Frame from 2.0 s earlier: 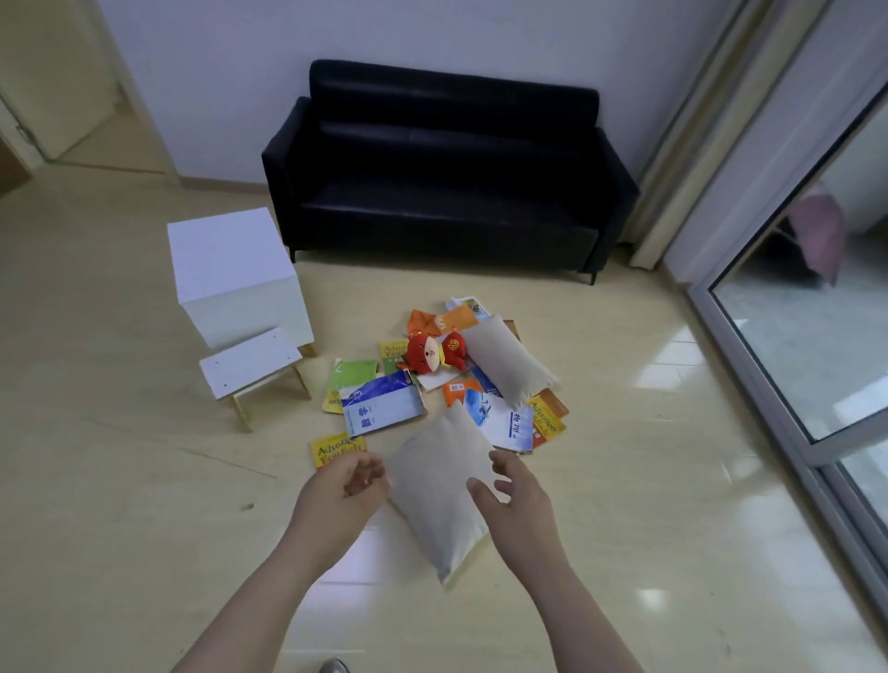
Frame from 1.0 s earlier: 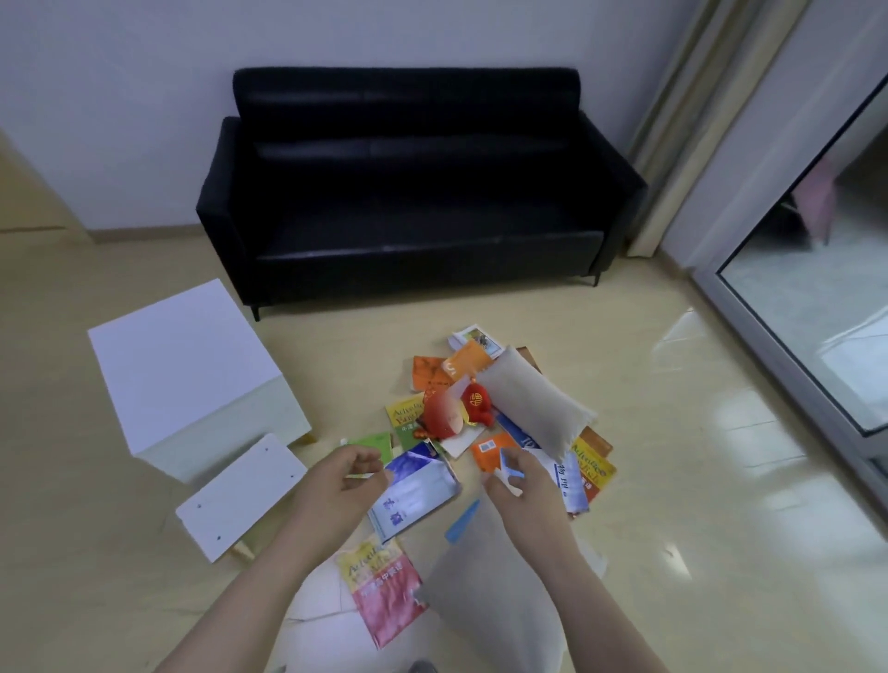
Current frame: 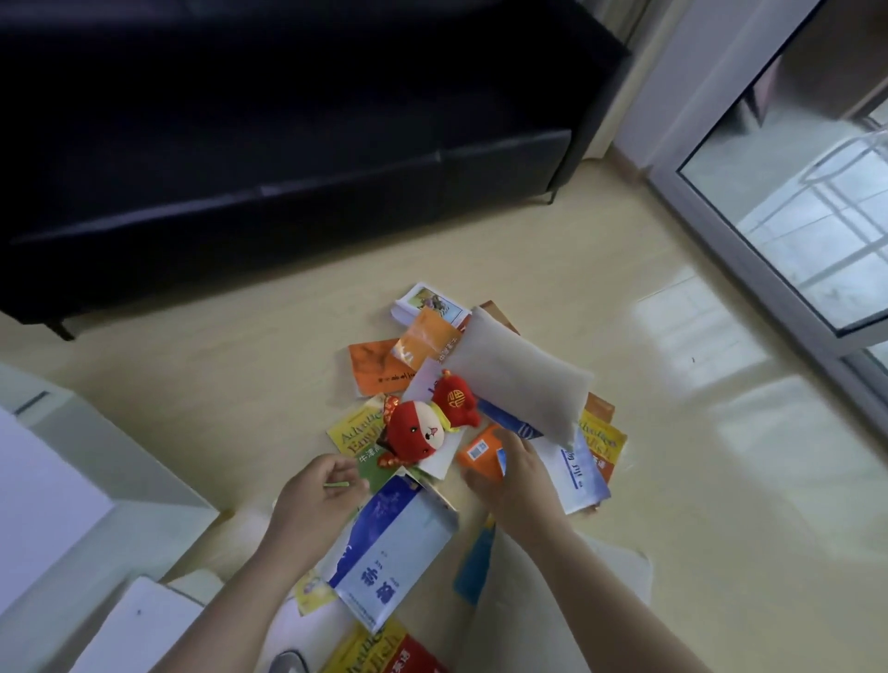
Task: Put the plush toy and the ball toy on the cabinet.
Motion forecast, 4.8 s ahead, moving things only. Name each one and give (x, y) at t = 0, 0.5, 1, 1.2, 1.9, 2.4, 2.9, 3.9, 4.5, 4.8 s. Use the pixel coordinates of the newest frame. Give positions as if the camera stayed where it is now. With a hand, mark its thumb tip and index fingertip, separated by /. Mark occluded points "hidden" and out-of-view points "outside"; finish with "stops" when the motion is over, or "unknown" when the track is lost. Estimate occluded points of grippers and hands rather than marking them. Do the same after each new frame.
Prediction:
red plush dog toy: (430, 418) (430, 418) (429, 416) (436, 419) (539, 513) outside hidden hidden hidden hidden
left hand: (366, 477)/(361, 461) (359, 463)/(355, 454) (360, 460)/(355, 451) (359, 460)/(356, 451) (434, 536)/(431, 518) outside unknown
right hand: (460, 461)/(489, 421) (406, 449)/(429, 420) (396, 443)/(424, 411) (412, 435)/(437, 411) (527, 545)/(572, 491) outside unknown

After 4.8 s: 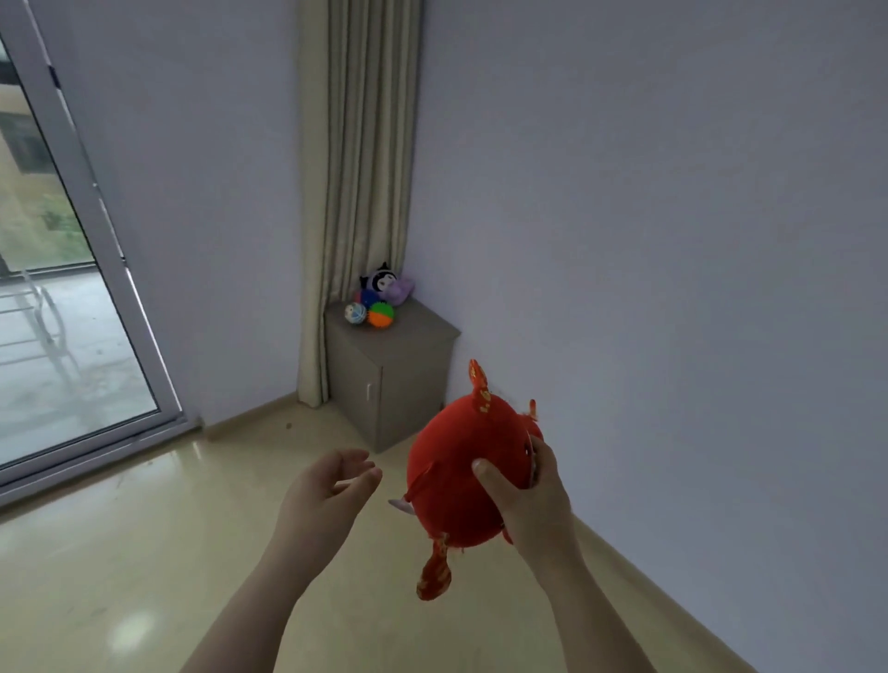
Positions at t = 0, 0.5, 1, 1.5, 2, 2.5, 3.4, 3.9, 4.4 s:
red plush dog toy: (472, 465) (482, 326) (472, 278) (461, 259) (459, 246) (435, 259) hidden hidden (419, 261)
left hand: (375, 470)/(372, 454) (417, 336)/(413, 330) (423, 284)/(420, 280) (422, 257)/(420, 255) (420, 251)/(418, 250) (397, 256)/(395, 253) (390, 263)/(386, 264) (389, 258)/(385, 259) (384, 251)/(379, 252)
right hand: (473, 459)/(513, 423) (484, 329)/(508, 315) (472, 279)/(492, 275) (463, 258)/(480, 261) (458, 240)/(472, 253) (434, 254)/(450, 263) unknown

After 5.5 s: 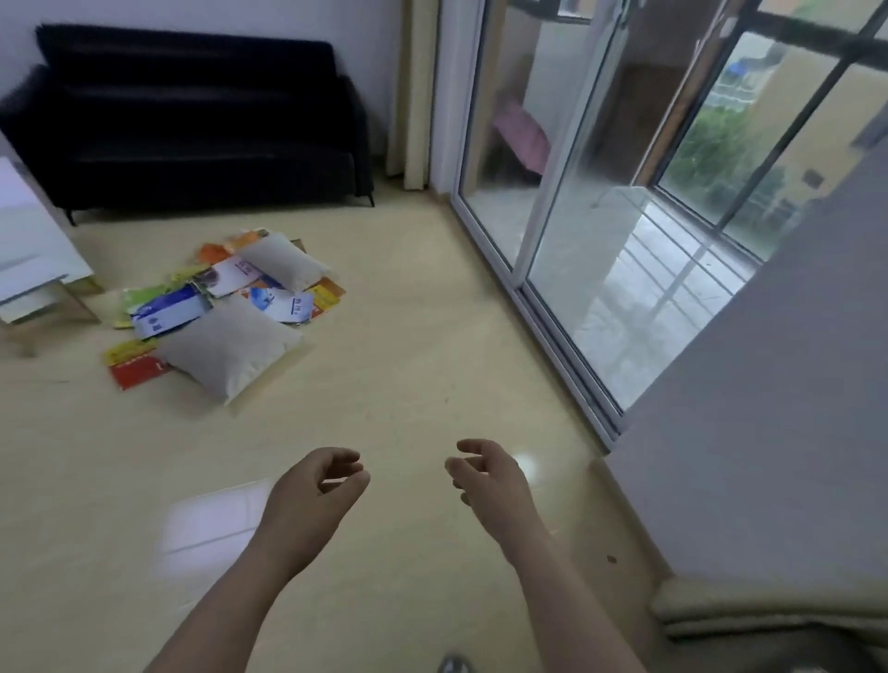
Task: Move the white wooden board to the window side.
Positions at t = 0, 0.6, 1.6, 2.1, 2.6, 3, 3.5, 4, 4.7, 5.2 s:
left hand: (364, 473)/(362, 455) (203, 342)/(199, 332) outside outside outside outside outside outside outside outside
right hand: (448, 463)/(452, 446) (286, 317)/(287, 308) outside outside outside outside outside outside outside outside

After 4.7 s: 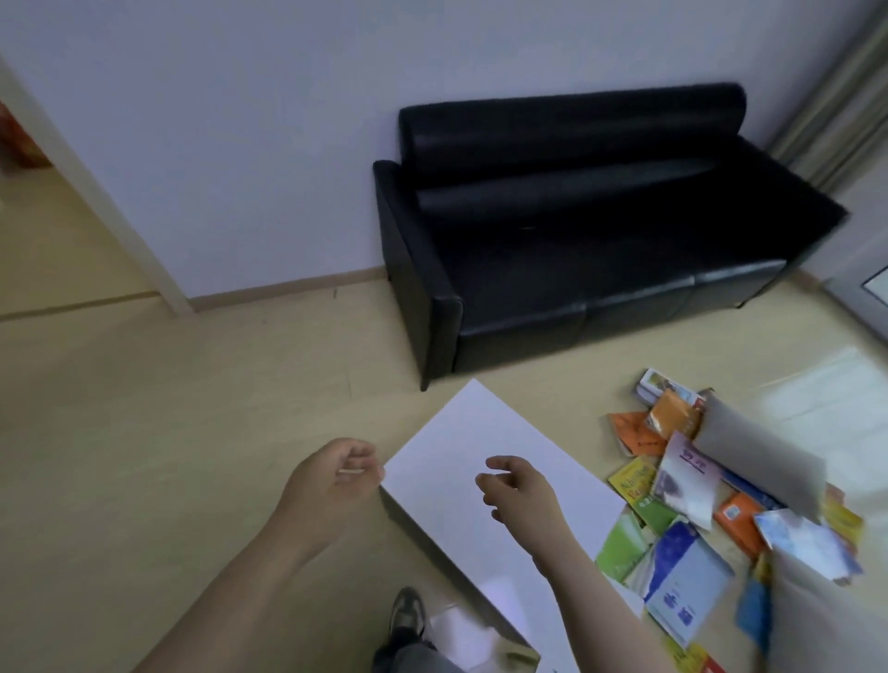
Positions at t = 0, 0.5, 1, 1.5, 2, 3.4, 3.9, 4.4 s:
white wooden box cabinet: (493, 516) (493, 516) (493, 516) (493, 516) (493, 516) (478, 493) (478, 496) (474, 487)
left hand: (378, 468)/(376, 451) (417, 341)/(420, 332) (444, 299)/(455, 298) (520, 348)/(531, 350) (549, 379)/(557, 384) (543, 457)/(547, 445) (543, 459)/(543, 447) (536, 455)/(535, 438)
right hand: (483, 479)/(484, 463) (489, 389)/(496, 384) (468, 376)/(483, 382) (504, 448)/(518, 460) (503, 480)/(506, 494) (484, 547)/(467, 568) (476, 553)/(462, 552) (485, 541)/(451, 559)

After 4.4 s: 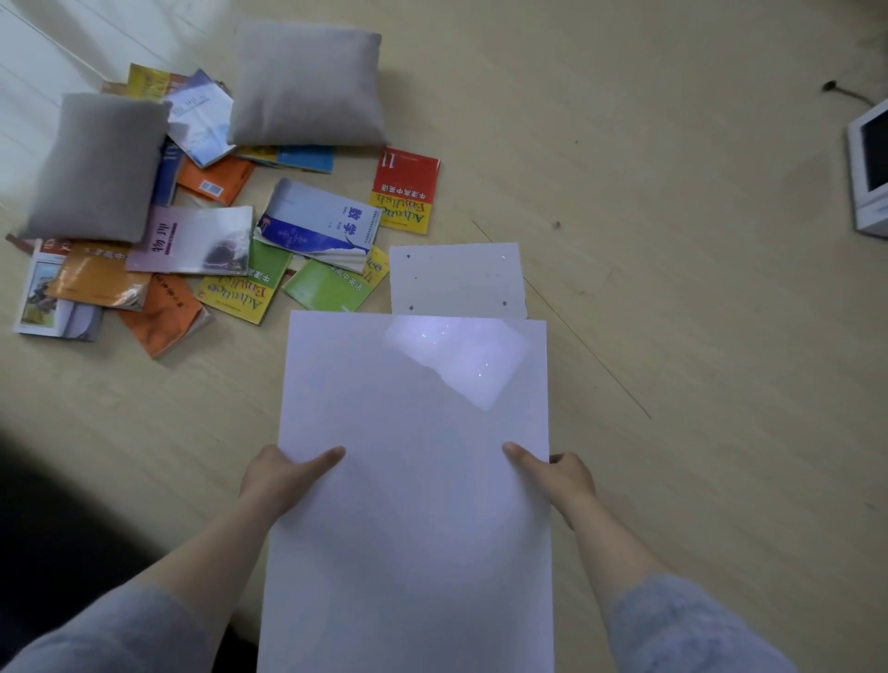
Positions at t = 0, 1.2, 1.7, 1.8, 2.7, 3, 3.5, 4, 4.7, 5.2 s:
white wooden box cabinet: (413, 486) (759, 520) (757, 335) (772, 290) (858, 72) outside outside outside outside outside
left hand: (341, 448)/(304, 459) (741, 558)/(609, 511) (733, 243)/(587, 276) (780, 156)/(594, 221) outside/(763, 35) outside outside outside outside outside
right hand: (506, 443)/(536, 465) outside outside outside outside outside outside outside outside outside

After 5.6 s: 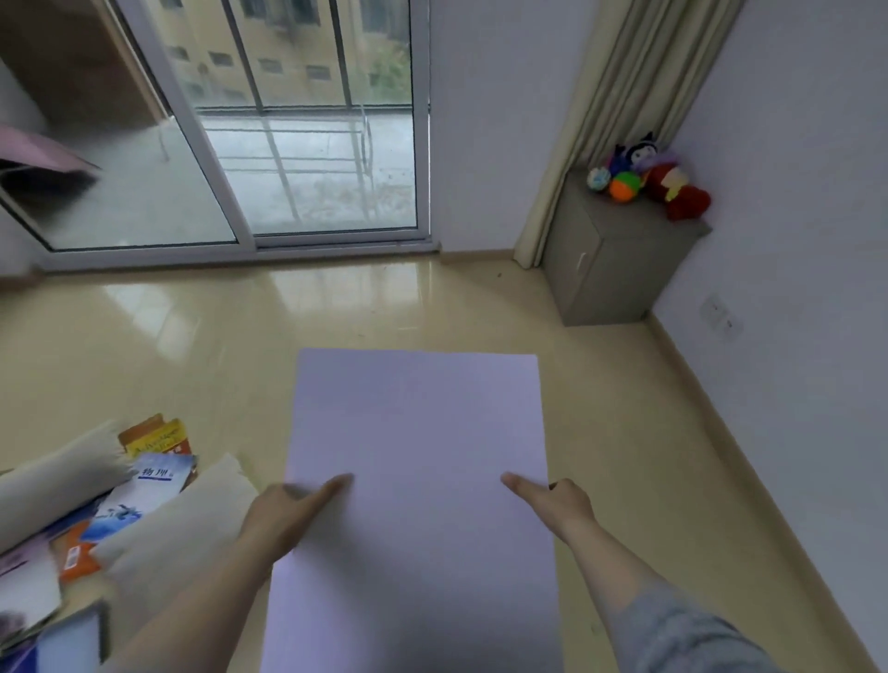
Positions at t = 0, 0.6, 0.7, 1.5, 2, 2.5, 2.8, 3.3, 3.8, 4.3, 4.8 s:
white wooden box cabinet: (418, 500) (391, 364) (381, 341) (343, 232) (301, 213) (229, 181) (198, 174) (146, 160) (67, 154) (14, 154) outside
left hand: (343, 471)/(311, 520) (332, 347)/(309, 381) (326, 319)/(302, 359) (296, 220)/(289, 249) (255, 203)/(252, 231) (179, 167)/(185, 208) (152, 175)/(157, 196) (102, 156)/(96, 200) (11, 146)/(24, 196) outside outside
right hand: (504, 474)/(545, 493) (449, 336)/(482, 361) (437, 308)/(472, 335) (378, 198)/(405, 225) (327, 180)/(354, 208) (258, 156)/(281, 171) (225, 150)/(244, 159) (167, 136)/(191, 143) (84, 128)/(112, 134) (25, 129)/(53, 134) outside/(16, 143)

